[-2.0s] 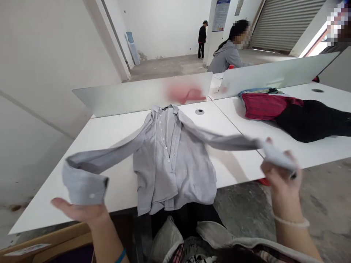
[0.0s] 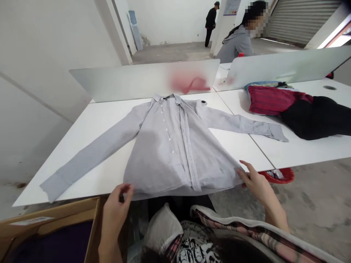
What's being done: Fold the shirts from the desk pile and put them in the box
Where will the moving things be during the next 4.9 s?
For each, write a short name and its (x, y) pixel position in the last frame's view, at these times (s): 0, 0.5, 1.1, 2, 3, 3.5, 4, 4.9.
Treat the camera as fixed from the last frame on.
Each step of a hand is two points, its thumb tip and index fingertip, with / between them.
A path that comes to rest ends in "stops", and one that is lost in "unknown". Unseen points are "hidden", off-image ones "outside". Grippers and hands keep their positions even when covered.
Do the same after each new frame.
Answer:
left hand: (133, 188)/(130, 186) (162, 186)/(169, 173) (171, 189)/(176, 177) (111, 153)/(105, 148) (145, 127)/(139, 119) (138, 128)/(136, 121) (150, 177)/(153, 166) (180, 178)/(184, 174)
right hand: (240, 169)/(239, 161) (199, 183)/(193, 169) (166, 116)/(165, 111) (167, 107)/(167, 105) (153, 114)/(155, 109) (158, 112)/(156, 106) (209, 161)/(204, 150) (247, 182)/(228, 171)

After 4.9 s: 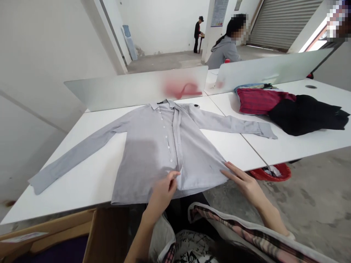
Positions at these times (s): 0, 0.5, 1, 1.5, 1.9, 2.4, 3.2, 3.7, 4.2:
left hand: (175, 181)/(179, 177) (182, 177)/(181, 174) (180, 173)/(181, 168) (175, 179)/(178, 173) (175, 181)/(179, 174) (171, 187)/(174, 181) (176, 187)/(180, 182) (175, 191)/(180, 183) (166, 184)/(165, 183)
right hand: (241, 180)/(221, 171) (203, 131)/(197, 131) (172, 108)/(173, 106) (162, 105)/(161, 107) (162, 113)/(161, 109) (170, 132)/(164, 129) (189, 179)/(180, 170) (182, 185)/(178, 171) (182, 189)/(177, 172)

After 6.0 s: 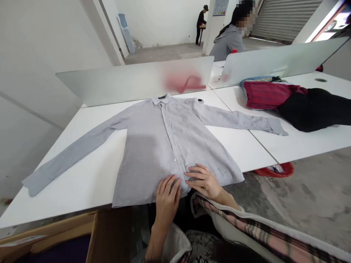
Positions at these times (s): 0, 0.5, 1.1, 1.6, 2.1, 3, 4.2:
left hand: (178, 188)/(181, 179) (179, 189)/(183, 182) (164, 191)/(164, 194) (118, 192)/(111, 192) (183, 180)/(181, 165) (185, 184)/(183, 168) (159, 109)/(158, 105)
right hand: (191, 186)/(186, 184) (199, 175)/(194, 172) (211, 169)/(206, 161) (224, 169)/(225, 165) (255, 126)/(256, 120) (209, 117)/(208, 109) (168, 108)/(169, 103)

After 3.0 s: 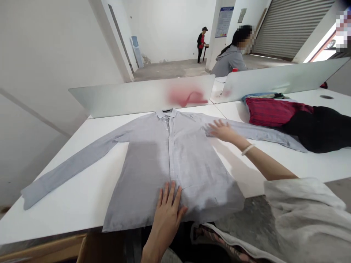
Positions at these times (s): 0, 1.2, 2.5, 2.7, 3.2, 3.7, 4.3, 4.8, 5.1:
light grey button-up shirt: (169, 161) (170, 151) (170, 148) (171, 147) stops
left hand: (184, 207)/(182, 188) (162, 122)/(161, 118) (165, 113)/(165, 113) (164, 111)/(165, 111) (167, 113)/(165, 112) unknown
right hand: (211, 132)/(210, 124) (170, 122)/(172, 117) (170, 120)/(168, 118) (170, 119)/(169, 119) (169, 120)/(168, 117) (170, 125)/(169, 124) (171, 143)/(171, 146) (169, 144)/(169, 146) (169, 146)/(167, 144)

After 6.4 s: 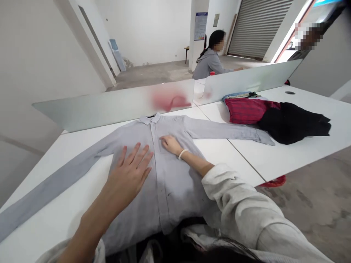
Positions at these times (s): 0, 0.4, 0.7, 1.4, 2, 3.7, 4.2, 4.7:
left hand: (150, 168)/(158, 153) (141, 256)/(146, 237) (171, 229)/(178, 219) (161, 234)/(170, 224) (117, 232)/(128, 214) outside (2, 202)/outside unknown
right hand: (164, 141)/(161, 139) (241, 133)/(241, 127) (263, 142)/(266, 142) (263, 113)/(271, 116) (133, 152)/(131, 146) (182, 147)/(182, 140) unknown

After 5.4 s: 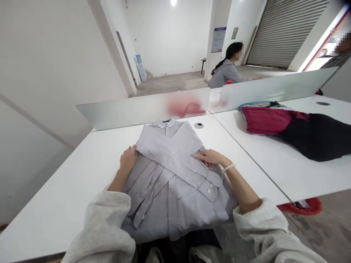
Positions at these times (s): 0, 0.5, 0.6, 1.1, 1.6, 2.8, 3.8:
light grey button-up shirt: (172, 174) (171, 171) (171, 171) (171, 169) (172, 170) (171, 161) (170, 170)
left hand: (137, 152)/(136, 145) (130, 148)/(134, 145) (129, 148)/(132, 145) (133, 145)/(132, 139) (146, 147)/(144, 143) unknown
right hand: (195, 155)/(204, 163) (196, 163)/(192, 156) (195, 164)/(190, 156) (197, 165)/(195, 163) (200, 167)/(196, 165) (206, 144)/(203, 144) (196, 148)/(196, 140)

